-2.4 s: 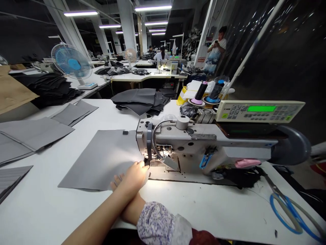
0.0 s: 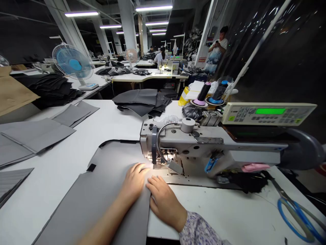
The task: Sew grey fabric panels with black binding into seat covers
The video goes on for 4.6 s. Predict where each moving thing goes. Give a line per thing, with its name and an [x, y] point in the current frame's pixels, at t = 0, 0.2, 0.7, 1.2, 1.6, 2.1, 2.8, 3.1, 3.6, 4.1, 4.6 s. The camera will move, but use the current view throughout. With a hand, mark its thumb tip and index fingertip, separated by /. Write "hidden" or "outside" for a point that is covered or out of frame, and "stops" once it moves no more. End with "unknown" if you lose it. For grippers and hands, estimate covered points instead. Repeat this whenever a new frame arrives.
grey and black seat cover panel: [102, 197] [104, 194] [106, 190] [106, 185] [103, 186] [104, 188] [109, 185] [111, 183] [112, 186] [110, 187] [109, 186]
small black fabric tab: hidden hidden hidden hidden [148, 178] [149, 176] [146, 172] [145, 172] hidden hidden hidden
left hand: [140, 175]/[149, 169] [142, 169]/[148, 167] [144, 166]/[148, 165] [146, 171]/[149, 167] [139, 179]/[149, 168] [143, 178]/[149, 173] [145, 173]/[152, 170] [145, 173]/[152, 169] [150, 186]/[151, 175] [154, 186]/[156, 179] [164, 186]/[168, 178]
right hand: [154, 197]/[145, 186] [155, 192]/[146, 181] [154, 188]/[147, 179] [154, 185]/[147, 176] [148, 189]/[149, 185] [145, 198]/[142, 205] [150, 185]/[146, 185] [149, 181]/[145, 182] [175, 165]/[174, 156] [171, 160]/[172, 161] [174, 183]/[174, 180]

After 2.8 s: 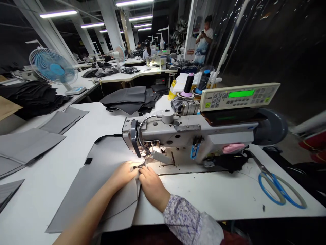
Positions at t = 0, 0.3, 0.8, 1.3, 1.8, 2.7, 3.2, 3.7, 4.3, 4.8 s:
grey and black seat cover panel: [101, 184] [102, 182] [104, 185] [103, 186] [99, 184] [101, 182] [102, 181] [104, 175] [106, 168] [112, 161]
small white label: hidden hidden hidden hidden [170, 168] [141, 162] hidden hidden hidden hidden
left hand: [136, 168]/[144, 165] [137, 169]/[144, 164] [142, 180]/[144, 170] [146, 179]/[148, 173] [154, 178]/[158, 170] [142, 157]/[143, 159] [139, 162]/[143, 162] [139, 158]/[141, 159] [136, 162]/[141, 158] [105, 170]/[107, 161]
right hand: [142, 179]/[138, 180] [141, 175]/[137, 177] [165, 157]/[163, 149] [162, 153]/[163, 154] [163, 173]/[164, 171] [145, 180]/[137, 175] [141, 186]/[138, 188] [140, 182]/[136, 182] [140, 191]/[140, 197] [142, 183]/[140, 186]

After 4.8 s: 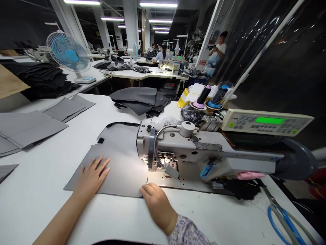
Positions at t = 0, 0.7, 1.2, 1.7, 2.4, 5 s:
grey and black seat cover panel: [115, 162] [119, 149] [122, 143] [120, 138] [116, 138] [89, 193]
left hand: [105, 169]/[107, 160] [111, 158]/[112, 150] [115, 150]/[115, 143] [119, 149]/[120, 144] [121, 153]/[127, 148] [25, 190]/[34, 190]
right hand: [144, 192]/[141, 195] [149, 179]/[143, 175] [153, 179]/[144, 171] [152, 186]/[143, 178] [153, 189]/[143, 183] unknown

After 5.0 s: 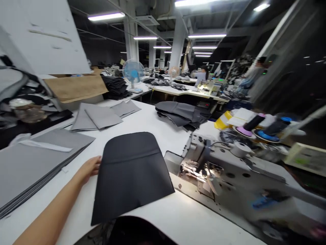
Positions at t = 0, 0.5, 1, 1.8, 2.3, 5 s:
grey and black seat cover panel: [132, 176] [137, 173] [122, 162] [126, 165] [106, 195] [176, 108]
blue-handled scissors: hidden [174, 205] [147, 200] [146, 200] [171, 204] hidden
left hand: [104, 155]/[105, 157] [104, 155]/[111, 160] [92, 167]/[102, 165] [101, 174]/[113, 176] [69, 183]/[61, 181] [152, 108]/[152, 108]

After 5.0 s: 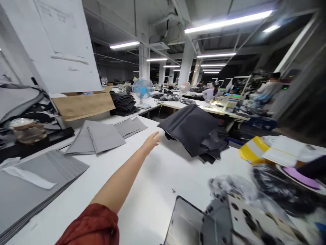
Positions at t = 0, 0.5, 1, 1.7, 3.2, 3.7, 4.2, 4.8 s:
small grey fabric panel: [104, 136] [107, 134] [144, 191] hidden hidden hidden hidden hidden
large rounded grey fabric panel: [31, 184] [31, 184] outside outside outside outside outside outside
left hand: [159, 133]/[159, 132] [104, 147]/[107, 143] [25, 215]/[24, 206] unknown

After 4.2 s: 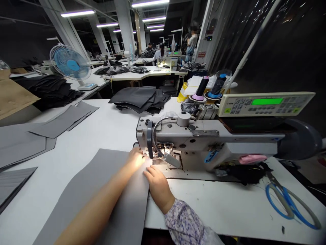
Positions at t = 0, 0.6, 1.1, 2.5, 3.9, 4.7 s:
large rounded grey fabric panel: [101, 197] [103, 194] [105, 187] [112, 176] stops
small white label: hidden hidden hidden hidden [155, 178] [149, 163]
left hand: [146, 161]/[148, 158] [144, 171]/[149, 166] [144, 168]/[149, 166] [147, 160]/[149, 162] [155, 179]/[152, 181] [147, 158]/[145, 158]
right hand: [149, 177]/[145, 177] [150, 192]/[148, 194] [152, 181]/[152, 187] [158, 170]/[156, 164] [156, 179]/[158, 187] [139, 195]/[138, 181]

